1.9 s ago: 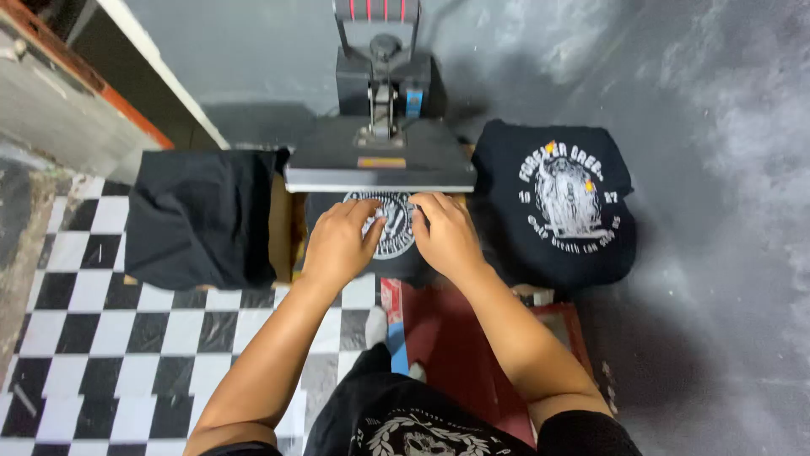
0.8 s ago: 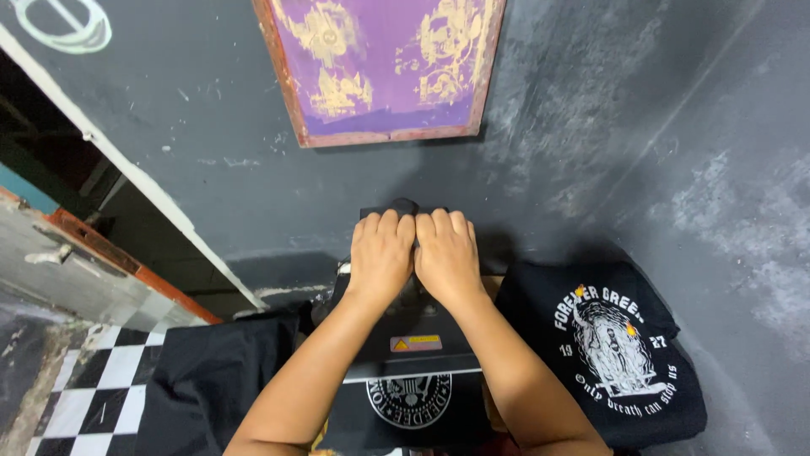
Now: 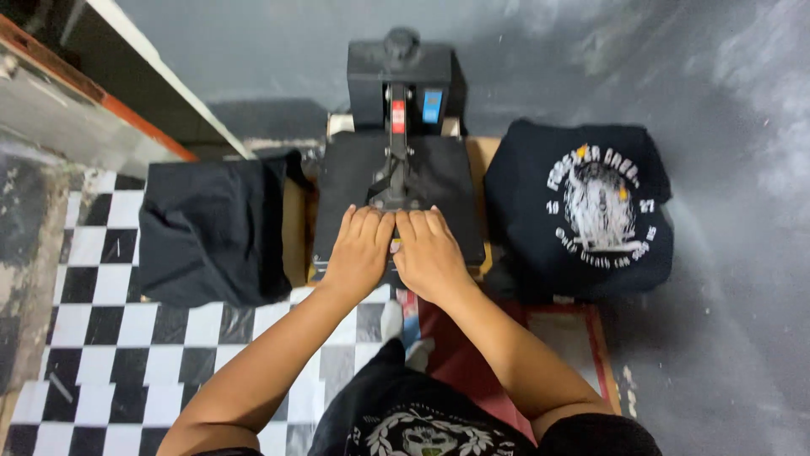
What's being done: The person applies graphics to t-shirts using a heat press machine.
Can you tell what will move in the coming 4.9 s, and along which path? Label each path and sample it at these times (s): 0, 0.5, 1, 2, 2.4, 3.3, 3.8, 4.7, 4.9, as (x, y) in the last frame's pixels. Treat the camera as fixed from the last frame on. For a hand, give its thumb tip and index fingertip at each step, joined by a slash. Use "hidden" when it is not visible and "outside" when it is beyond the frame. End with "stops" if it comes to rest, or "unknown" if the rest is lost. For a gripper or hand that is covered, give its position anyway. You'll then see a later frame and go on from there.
black heat press lid with lever handle: (397, 193) (401, 231) (402, 236) (400, 237) (394, 238) (398, 234) (397, 233) (393, 223) (391, 216)
left hand: (386, 242)/(391, 213) (390, 308)/(392, 298) (387, 311)/(388, 312) (383, 312)/(385, 311) (381, 312)/(382, 313) (384, 309)/(387, 307) (385, 307)/(388, 301) (384, 306)/(384, 289) (379, 294)/(375, 274)
right hand: (400, 248)/(398, 213) (408, 307)/(403, 304) (407, 311)/(404, 309) (403, 313)/(402, 311) (402, 313)/(397, 310) (404, 307)/(399, 300) (406, 311)/(398, 304) (396, 305)/(393, 293) (392, 294)/(395, 275)

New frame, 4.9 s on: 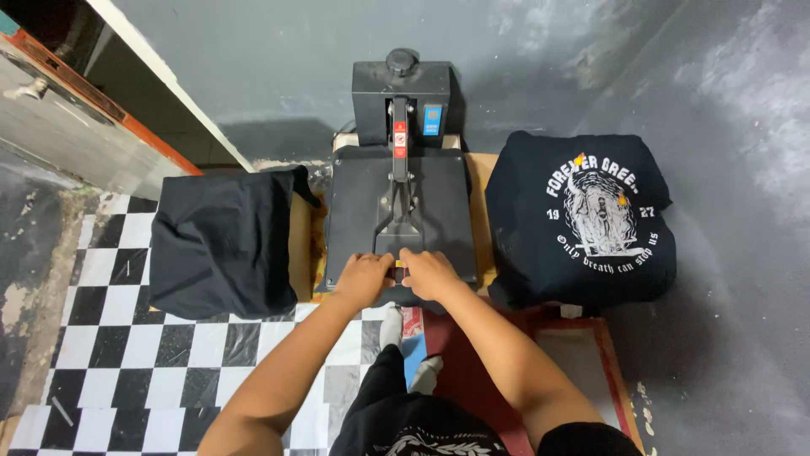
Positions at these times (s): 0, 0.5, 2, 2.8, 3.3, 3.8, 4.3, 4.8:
black heat press lid with lever handle: (400, 213) (401, 178) (395, 134) stops
black Ramones t-shirt: hidden (399, 253) (399, 253) (397, 230) (396, 237) (394, 242) (388, 248) (386, 239)
left hand: (391, 284)/(387, 265) (392, 129)/(383, 101) (356, 166)/(345, 146) (381, 269)/(376, 249) (337, 261)/(328, 263) (344, 282)/(327, 264) (343, 304)/(330, 273) (336, 274)/(324, 248)
right hand: (404, 282)/(407, 264) (413, 128)/(416, 104) (454, 148)/(467, 120) (415, 268)/(416, 251) (447, 259)/(458, 263) (440, 283)/(459, 269) (427, 301)/(439, 273) (434, 269)/(442, 248)

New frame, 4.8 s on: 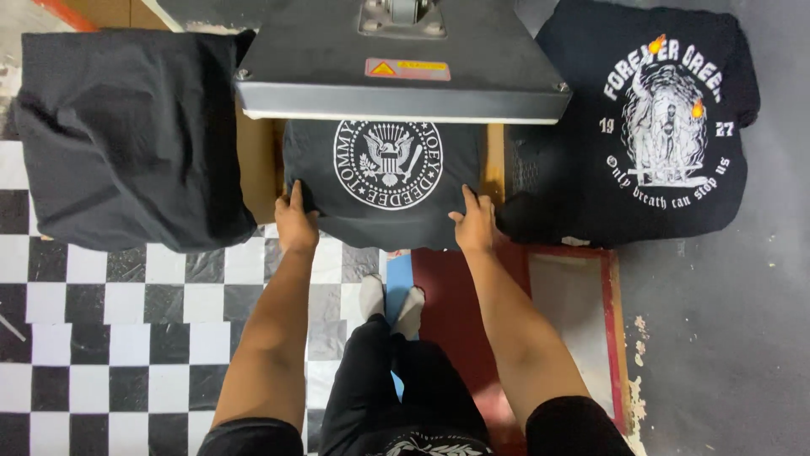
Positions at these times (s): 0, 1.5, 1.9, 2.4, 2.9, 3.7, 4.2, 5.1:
black heat press lid with lever handle: (404, 38) (404, 38) (404, 38) outside outside (402, 54) (399, 84) (400, 82)
black Ramones t-shirt: (386, 171) (392, 124) (392, 124) (392, 124) (392, 124) hidden hidden hidden
left hand: (315, 215)/(295, 179) (444, 105)/(455, 77) unknown
right hand: (451, 212)/(465, 183) (501, 93)/(504, 62) unknown

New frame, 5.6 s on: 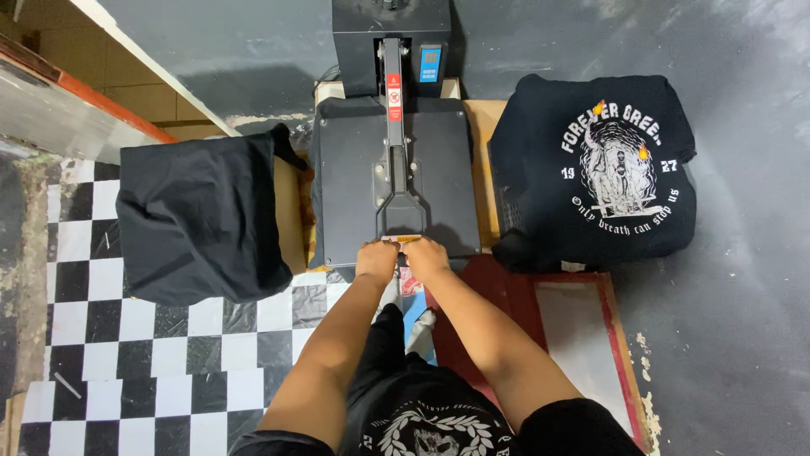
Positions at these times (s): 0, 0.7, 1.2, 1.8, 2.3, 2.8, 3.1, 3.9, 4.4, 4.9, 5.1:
black heat press lid with lever handle: (396, 177) (393, 178) (392, 179) (394, 174) (393, 170) (392, 164) (389, 161) (386, 140) (377, 108) (376, 88) (375, 82)
left hand: (389, 254)/(393, 252) (385, 255)/(389, 253) (383, 258)/(387, 254) (384, 246)/(388, 241) (383, 244)/(389, 236) (386, 247)/(388, 235) (386, 244)/(387, 232) (383, 220)/(377, 204) (345, 22)/outside outside outside
right hand: (412, 254)/(406, 253) (406, 256)/(404, 256) (406, 254)/(404, 254) (406, 248)/(404, 246) (407, 243)/(401, 240) (405, 243)/(398, 230) (407, 241)/(400, 232) (397, 217)/(396, 201) (376, 9)/outside outside outside

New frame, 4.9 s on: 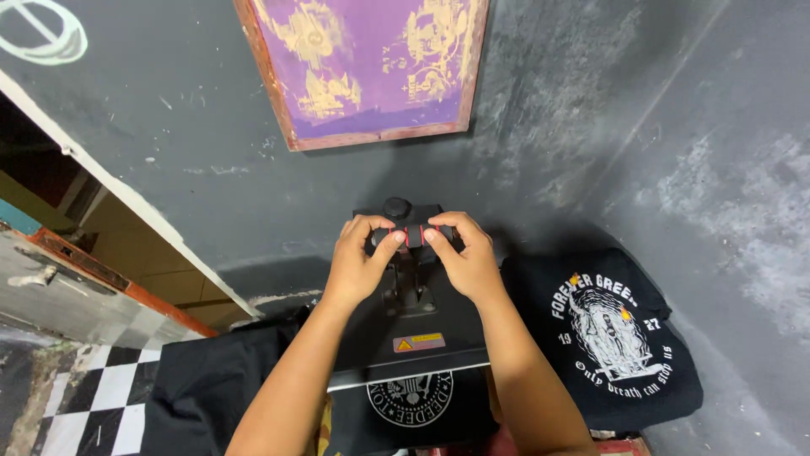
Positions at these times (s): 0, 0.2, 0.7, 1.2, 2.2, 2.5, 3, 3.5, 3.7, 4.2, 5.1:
black Ramones t-shirt: (410, 405) (410, 405) (410, 405) (410, 405) (427, 377) (438, 392) outside outside outside outside outside
left hand: (401, 238)/(389, 228) (400, 236)/(385, 220) (383, 312)/(361, 278) (380, 401)/(377, 386) (344, 421)/(335, 423) (337, 414)/(339, 417) (376, 444)/(381, 433) outside outside outside/(454, 444) outside
right hand: (429, 234)/(434, 222) (427, 232)/(434, 218) (468, 298)/(485, 265) (487, 388)/(491, 371) (503, 418)/(510, 418) (514, 404)/(517, 394) outside (462, 426)/(457, 413) (476, 435)/(468, 425) outside outside

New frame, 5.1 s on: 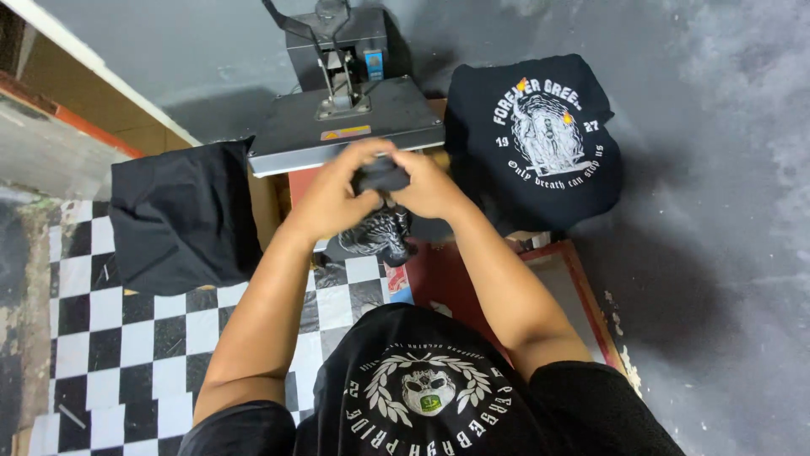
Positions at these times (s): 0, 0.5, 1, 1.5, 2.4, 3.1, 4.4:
black Ramones t-shirt: (378, 218) (360, 225) (378, 206) (363, 217) (344, 228) (357, 213) (361, 213)
left hand: (376, 194)/(391, 148) (308, 185)/(311, 169) (331, 193)/(331, 177) (319, 178)/(322, 163) (312, 192)/(311, 170) (320, 196)/(317, 167) (307, 184)/(308, 180)
right hand: (383, 192)/(376, 166) (380, 197)/(370, 163) (391, 162)/(395, 136) (382, 197)/(382, 167) (371, 215)/(374, 178) (397, 192)/(396, 170) (407, 187)/(403, 162)

